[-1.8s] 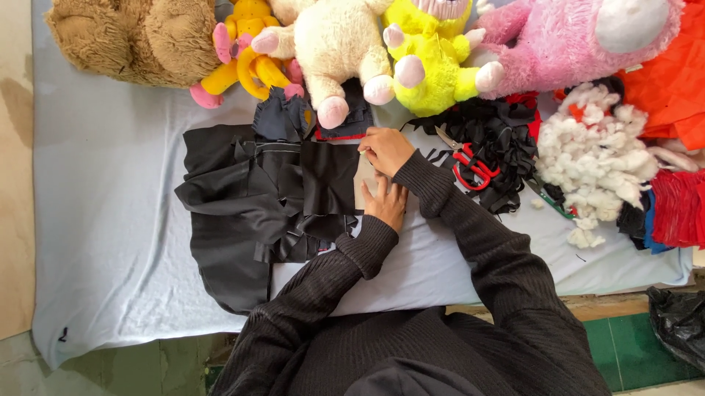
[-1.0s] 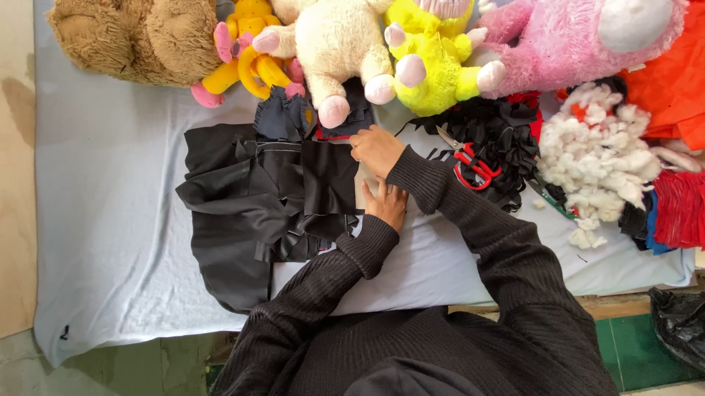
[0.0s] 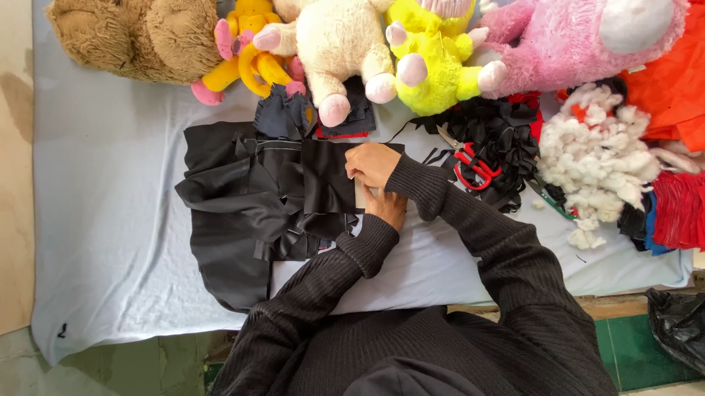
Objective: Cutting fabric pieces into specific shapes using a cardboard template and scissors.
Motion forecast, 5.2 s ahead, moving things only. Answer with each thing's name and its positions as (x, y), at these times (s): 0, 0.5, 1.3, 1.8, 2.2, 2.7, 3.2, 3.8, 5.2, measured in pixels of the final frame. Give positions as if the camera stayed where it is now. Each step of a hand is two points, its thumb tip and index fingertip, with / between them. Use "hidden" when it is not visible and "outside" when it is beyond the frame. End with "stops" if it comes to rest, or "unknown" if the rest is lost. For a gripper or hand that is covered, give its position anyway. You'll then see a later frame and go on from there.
small pale green chalk: hidden hidden hidden hidden hidden (360, 160) (402, 185) (400, 209) hidden
left hand: (400, 203)/(404, 187) (400, 201)/(402, 186) (393, 203)/(391, 202) (389, 215)/(388, 213) (399, 200)/(398, 200) (397, 190)/(405, 173) (375, 183)/(382, 188) (360, 188)/(385, 195) (358, 193)/(377, 190)
right hand: (355, 175)/(355, 178) (354, 175)/(357, 179) (359, 200)/(362, 202) (353, 200)/(361, 201) (355, 205)/(361, 205) (363, 163)/(365, 161) (408, 188)/(407, 183) (407, 211)/(406, 209) (361, 210)/(364, 211)

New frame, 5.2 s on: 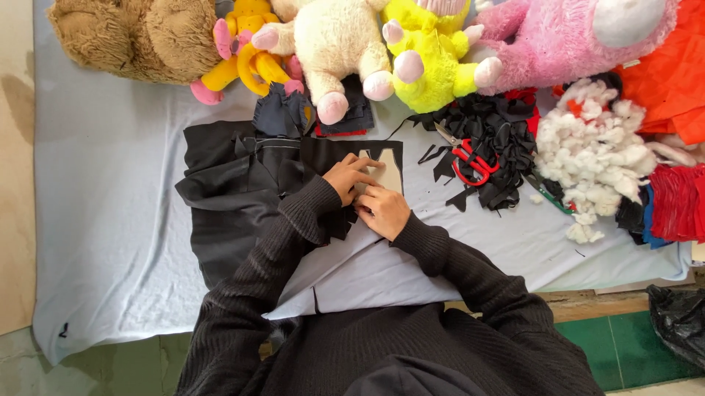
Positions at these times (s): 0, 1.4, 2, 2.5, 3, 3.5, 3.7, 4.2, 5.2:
cardboard template: (383, 177) (383, 177) (383, 177) (383, 177) (383, 177) (383, 177) (383, 177) (385, 188) (395, 211)
small pale green chalk: hidden (402, 205) (401, 204) (403, 196) (390, 205) (398, 198) (401, 196) (409, 190) (431, 216)
left hand: (356, 191)/(375, 188) (358, 190)/(379, 191) (357, 190)/(379, 192) (358, 189)/(379, 193) (358, 190)/(378, 193) (359, 191)/(376, 192) (360, 193)/(375, 190) (393, 222)/(394, 184) (418, 252)/(428, 220)
right hand: (359, 207)/(361, 207) (409, 208)/(412, 207) (408, 207)/(409, 206) (408, 203)/(409, 198) (397, 205)/(394, 205) (383, 208)/(384, 207) (376, 209)/(376, 208) (456, 176)/(459, 168) (461, 170)/(475, 154)

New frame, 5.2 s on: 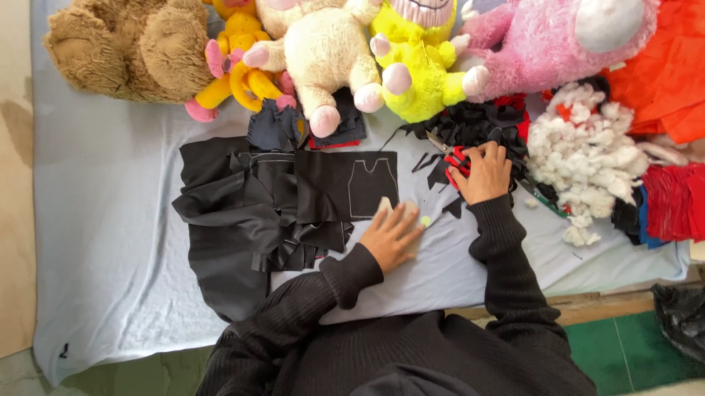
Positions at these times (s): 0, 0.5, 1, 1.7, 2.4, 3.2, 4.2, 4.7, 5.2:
cardboard template: (388, 218) (411, 252) (375, 248) stops
red-handled scissors: (455, 160) (441, 175) (432, 180) (449, 176) (448, 180) (426, 209) (391, 235) (388, 233) (385, 226)
black fabric piece: (342, 185) (342, 185) (342, 185) (342, 185) (378, 188) (375, 172) (350, 169) (344, 168) (344, 168)
left hand: (413, 257)/(423, 226) (412, 261)/(425, 238) (385, 216)/(395, 193) (388, 209)/(385, 159) (393, 159)/(389, 150) (380, 162)/(386, 149) (367, 202)/(362, 200) (363, 197)/(361, 204) (363, 196)/(361, 203)
right hand: (453, 174)/(467, 158) (437, 178)/(453, 172) (433, 191)/(444, 176) (438, 169)/(439, 171) (493, 159)/(423, 183) (463, 186)/(406, 220) (391, 229)/(388, 248) (386, 228)/(383, 246) (381, 222)/(380, 238)

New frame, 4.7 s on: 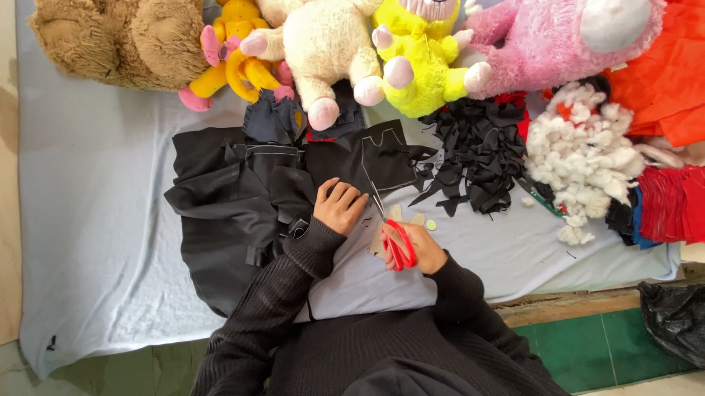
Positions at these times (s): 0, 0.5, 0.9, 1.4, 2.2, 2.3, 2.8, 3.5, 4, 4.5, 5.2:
red-handled scissors: (391, 230) (388, 224) (388, 223) (388, 224) (387, 226) (387, 227) (390, 221) stops
black fabric piece: (354, 163) (354, 163) (354, 164) (355, 164) (354, 164) (354, 164) (356, 164) (357, 166) (362, 172) (362, 172) (362, 179)
left hand: (366, 194)/(364, 201) (366, 193)/(364, 200) (367, 193)/(363, 202) (368, 193)/(362, 202) (369, 191)/(361, 204) (368, 192)/(361, 204) (369, 193)/(366, 204) (372, 199)/(370, 204) (352, 165)/(345, 145) (346, 153)/(359, 138) (351, 176)/(361, 169)
right hand: (389, 225)/(385, 243) (384, 219)/(382, 236) (385, 219)/(383, 234) (384, 222)/(384, 237) (383, 226)/(385, 240) (384, 227)/(386, 240) (387, 217)/(384, 234) (386, 212)/(386, 228) stops

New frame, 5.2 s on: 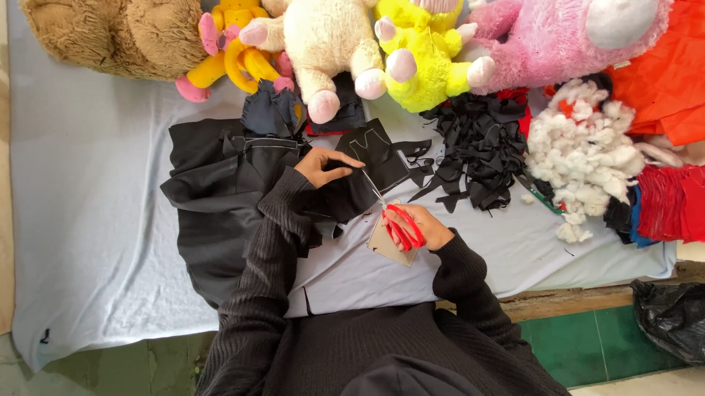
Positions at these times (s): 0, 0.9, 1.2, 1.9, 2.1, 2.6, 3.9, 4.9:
left hand: (350, 170)/(360, 163) (351, 175)/(361, 158) (353, 179)/(361, 158) (352, 179)/(362, 158) (352, 179)/(362, 158) (352, 179)/(361, 157) (353, 179)/(362, 153) (358, 181)/(363, 147)

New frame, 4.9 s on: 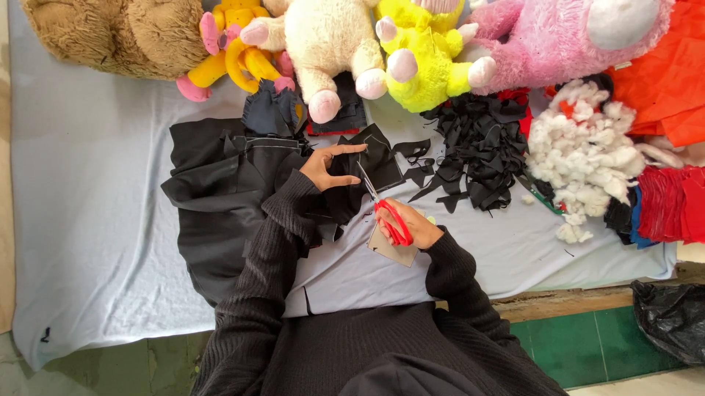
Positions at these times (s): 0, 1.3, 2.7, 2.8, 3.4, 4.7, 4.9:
red-handled scissors: (383, 208) (386, 208) (393, 216) (397, 214) (394, 213) (384, 204) (384, 204)
right hand: (383, 208)/(377, 219) (383, 210)/(380, 218) (393, 217)/(388, 227) (398, 215)/(391, 226) (390, 216)/(389, 225) (380, 203)/(378, 216) (381, 204)/(381, 216)

